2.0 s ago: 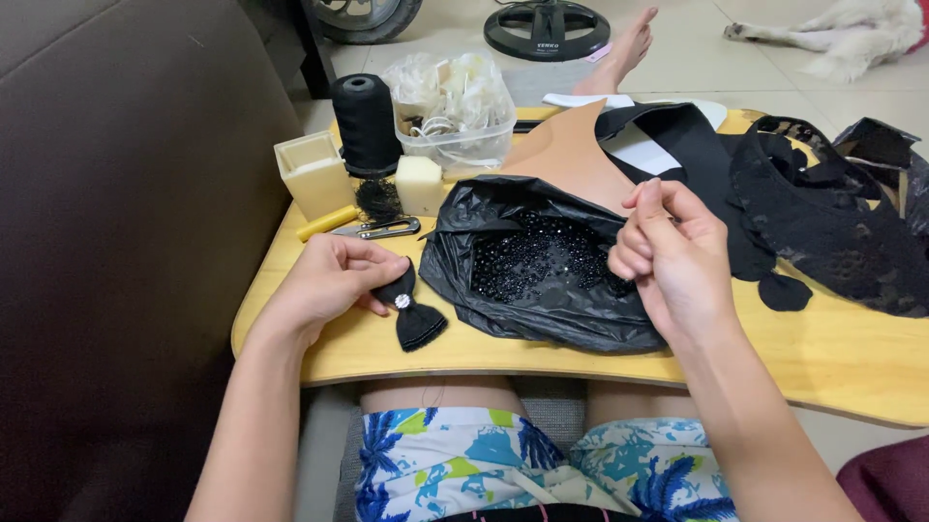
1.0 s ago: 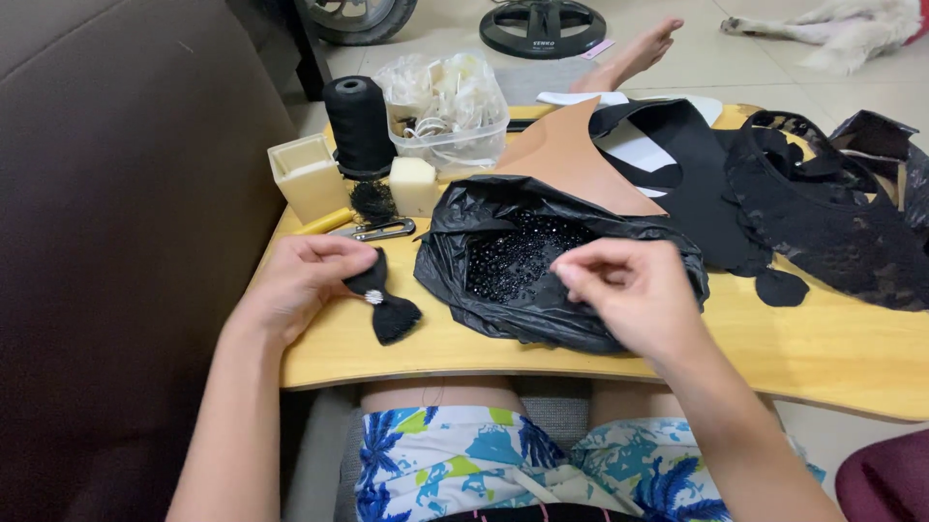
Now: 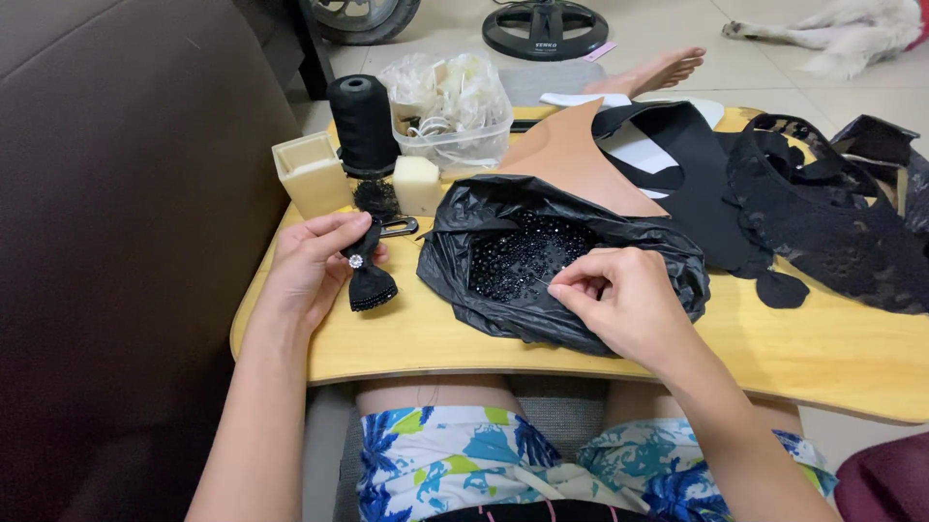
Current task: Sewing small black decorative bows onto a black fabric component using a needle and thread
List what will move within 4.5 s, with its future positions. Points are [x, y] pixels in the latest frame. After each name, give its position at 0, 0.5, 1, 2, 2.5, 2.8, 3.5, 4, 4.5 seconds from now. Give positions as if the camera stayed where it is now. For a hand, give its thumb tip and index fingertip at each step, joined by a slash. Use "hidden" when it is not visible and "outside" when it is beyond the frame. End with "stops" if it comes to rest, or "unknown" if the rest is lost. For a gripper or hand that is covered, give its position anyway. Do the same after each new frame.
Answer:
sewing needle with black thread: [549, 286] [548, 285] [545, 271] [550, 277] [551, 279] [548, 275] [539, 264] [525, 285] [543, 276]
right hand: [566, 299]/[557, 292] [566, 294]/[556, 291] [562, 281]/[549, 257] [572, 290]/[564, 287] [568, 292]/[560, 289] [567, 289]/[559, 285] [551, 272]/[545, 269] [540, 292]/[534, 293] [561, 284]/[547, 284]

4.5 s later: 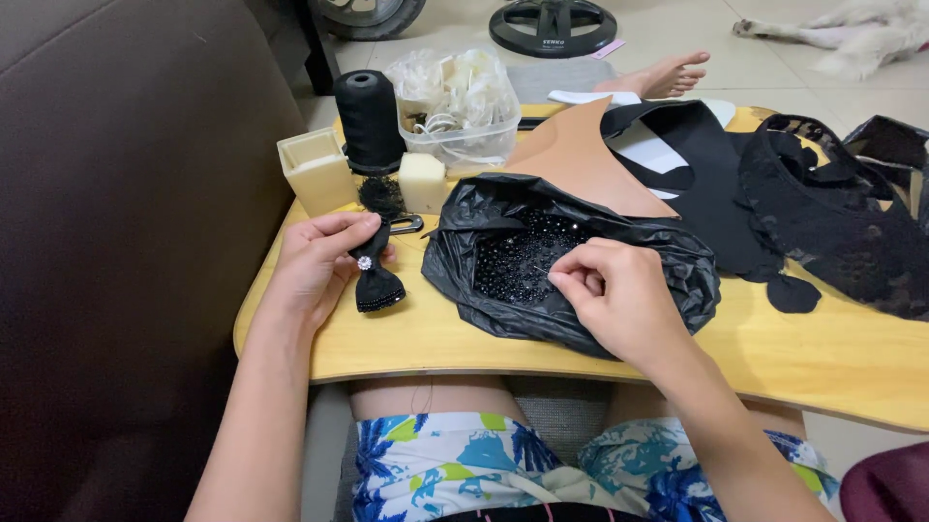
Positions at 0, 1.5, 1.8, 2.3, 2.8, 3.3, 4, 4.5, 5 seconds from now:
black bow with rhinestone center: [367, 262] [366, 262] [367, 262] [367, 263] [368, 264] [375, 259] [379, 264] [379, 264] [408, 259]
sewing needle with black thread: [549, 276] [538, 272] [535, 263] [550, 266] [551, 270] [550, 257] [556, 221] [613, 228] [720, 160]
left hand: [376, 221]/[377, 217] [377, 219]/[377, 217] [378, 220]/[379, 217] [376, 221]/[377, 218] [377, 220]/[378, 217] [385, 220]/[382, 212] [550, 234]/[564, 232] [513, 250]/[519, 256] [403, 194]/[405, 207]
right hand: [567, 284]/[553, 283] [557, 280]/[549, 281] [547, 266]/[531, 260] [566, 275]/[558, 274] [566, 277]/[556, 276] [560, 266]/[553, 250] [571, 228]/[576, 226] [643, 197]/[638, 194] [729, 166]/[719, 163]

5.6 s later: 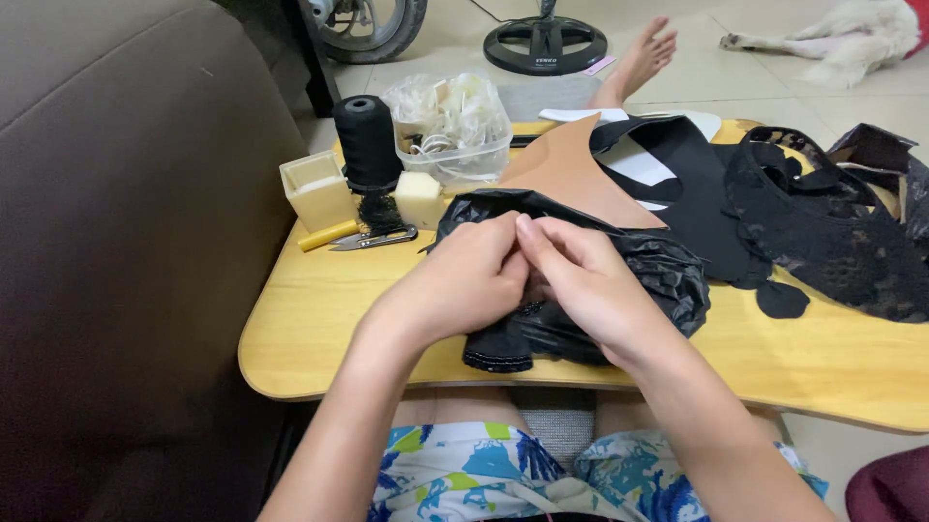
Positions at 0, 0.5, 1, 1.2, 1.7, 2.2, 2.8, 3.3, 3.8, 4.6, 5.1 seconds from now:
black bow with rhinestone center: [496, 319] [512, 321] [535, 306] [534, 304] [534, 302] [539, 301] [471, 292] [318, 292] [306, 292] [375, 299] [326, 308]
sewing needle with black thread: [521, 216] [543, 227] [550, 250] [548, 248] [545, 244] [545, 239] [560, 240] [569, 241] [595, 250] [489, 236] [559, 215]
left hand: [529, 246]/[517, 268] [544, 285]/[545, 273] [545, 285]/[540, 260] [547, 279]/[542, 256] [545, 259]/[539, 251] [548, 257]/[542, 251] [479, 241]/[480, 247] [318, 247]/[319, 251] [307, 249]/[304, 257] [390, 255]/[386, 259] [332, 266]/[328, 273]
right hand: [518, 216]/[500, 255] [542, 232]/[549, 264] [564, 256]/[557, 253] [564, 258]/[554, 251] [563, 252]/[552, 244] [559, 249]/[555, 237] [567, 240]/[554, 245] [579, 250]/[570, 258] [608, 258]/[598, 260] [491, 239]/[482, 250] [563, 219]/[565, 228]

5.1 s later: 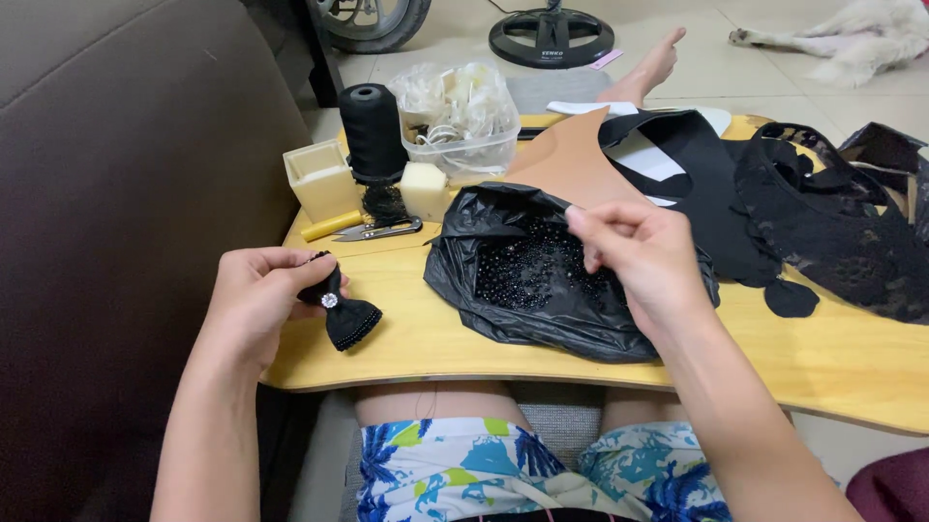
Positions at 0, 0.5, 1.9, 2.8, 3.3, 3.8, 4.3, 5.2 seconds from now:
black bow with rhinestone center: [331, 300] [437, 288] [499, 287] [510, 308] [397, 310] [367, 309] [371, 280] [371, 267]
sewing needle with black thread: [569, 210] [542, 205] [495, 250] [526, 234] [629, 182] [642, 184] [622, 192] [638, 189]
left hand: [338, 258]/[333, 264] [438, 244]/[434, 232] [486, 246]/[483, 233] [524, 272]/[524, 257] [406, 263]/[410, 257] [382, 280]/[388, 257] [405, 291]/[379, 212] [385, 267]/[391, 255]
right hand: [572, 214]/[574, 223] [544, 216]/[534, 228] [507, 255]/[492, 262] [524, 239]/[516, 241] [630, 180]/[617, 197] [642, 181]/[628, 196] [626, 190]/[611, 205] [639, 186]/[623, 200]

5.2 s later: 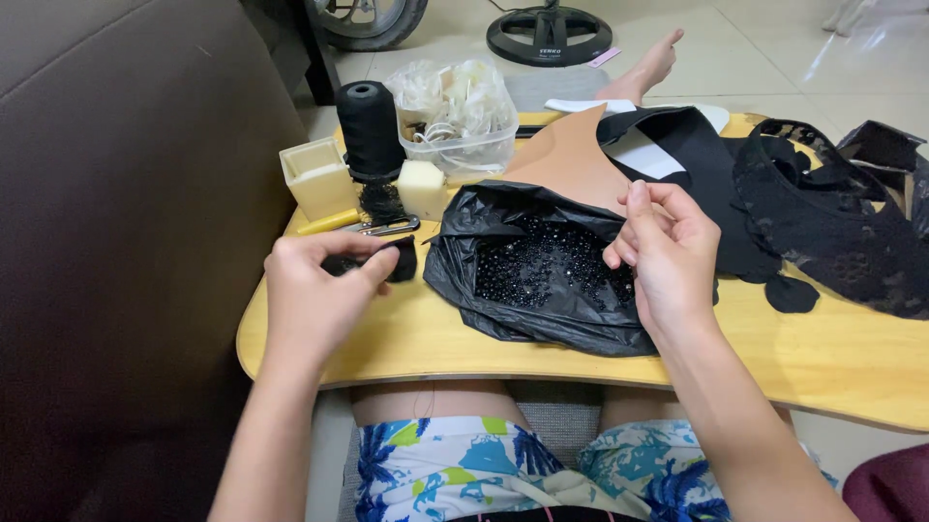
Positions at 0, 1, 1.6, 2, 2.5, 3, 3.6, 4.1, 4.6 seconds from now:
black bow with rhinestone center: [369, 262] [449, 283] [448, 284] [451, 283] [457, 284] [465, 278] [437, 263] [439, 263] [465, 271]
sewing needle with black thread: [636, 184] [505, 270] [507, 271] [505, 271] [503, 265] [492, 245] [605, 188] [518, 251] [502, 252]
left hand: [383, 262]/[389, 250] [476, 266]/[475, 271] [477, 269]/[477, 270] [477, 266]/[479, 271] [484, 265]/[486, 266] [491, 276]/[489, 262] [464, 256]/[461, 246] [465, 254]/[460, 240] [485, 262]/[487, 252]
right hand: [637, 180]/[621, 195] [525, 266]/[519, 270] [530, 266]/[519, 270] [526, 268]/[516, 268] [521, 268]/[514, 263] [508, 264]/[505, 241] [608, 192]/[598, 202] [521, 253]/[517, 249] [509, 267]/[503, 266]

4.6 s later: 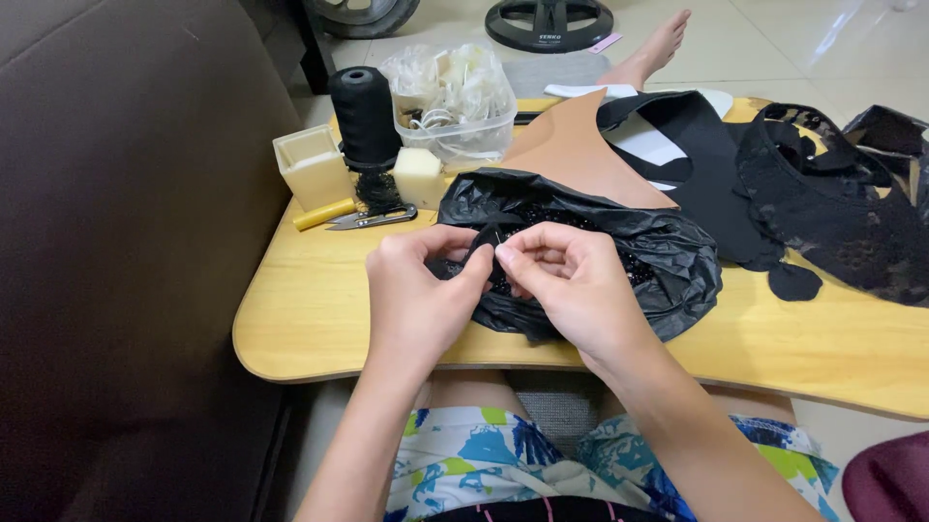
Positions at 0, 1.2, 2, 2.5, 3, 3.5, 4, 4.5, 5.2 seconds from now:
black bow with rhinestone center: [462, 261] [461, 266] [366, 287] [376, 260] [433, 266] [440, 272] [449, 273] [468, 282] [419, 252]
sewing needle with black thread: [499, 242] [560, 201] [682, 159] [672, 163] [494, 256] [493, 261] [488, 254] [491, 255] [539, 225]
left hand: [481, 252]/[484, 242] [477, 269]/[483, 255] [392, 299]/[397, 283] [405, 239]/[403, 247] [455, 252]/[456, 258] [451, 259]/[463, 263] [463, 267]/[474, 254] [489, 275]/[493, 266] [436, 245]/[440, 226]
right hand: [507, 257]/[500, 256] [560, 207]/[545, 206] [684, 156]/[666, 159] [676, 162]/[661, 166] [509, 257]/[499, 257] [515, 259]/[502, 264] [508, 261]/[499, 255] [505, 256]/[496, 247] [545, 228]/[535, 227]

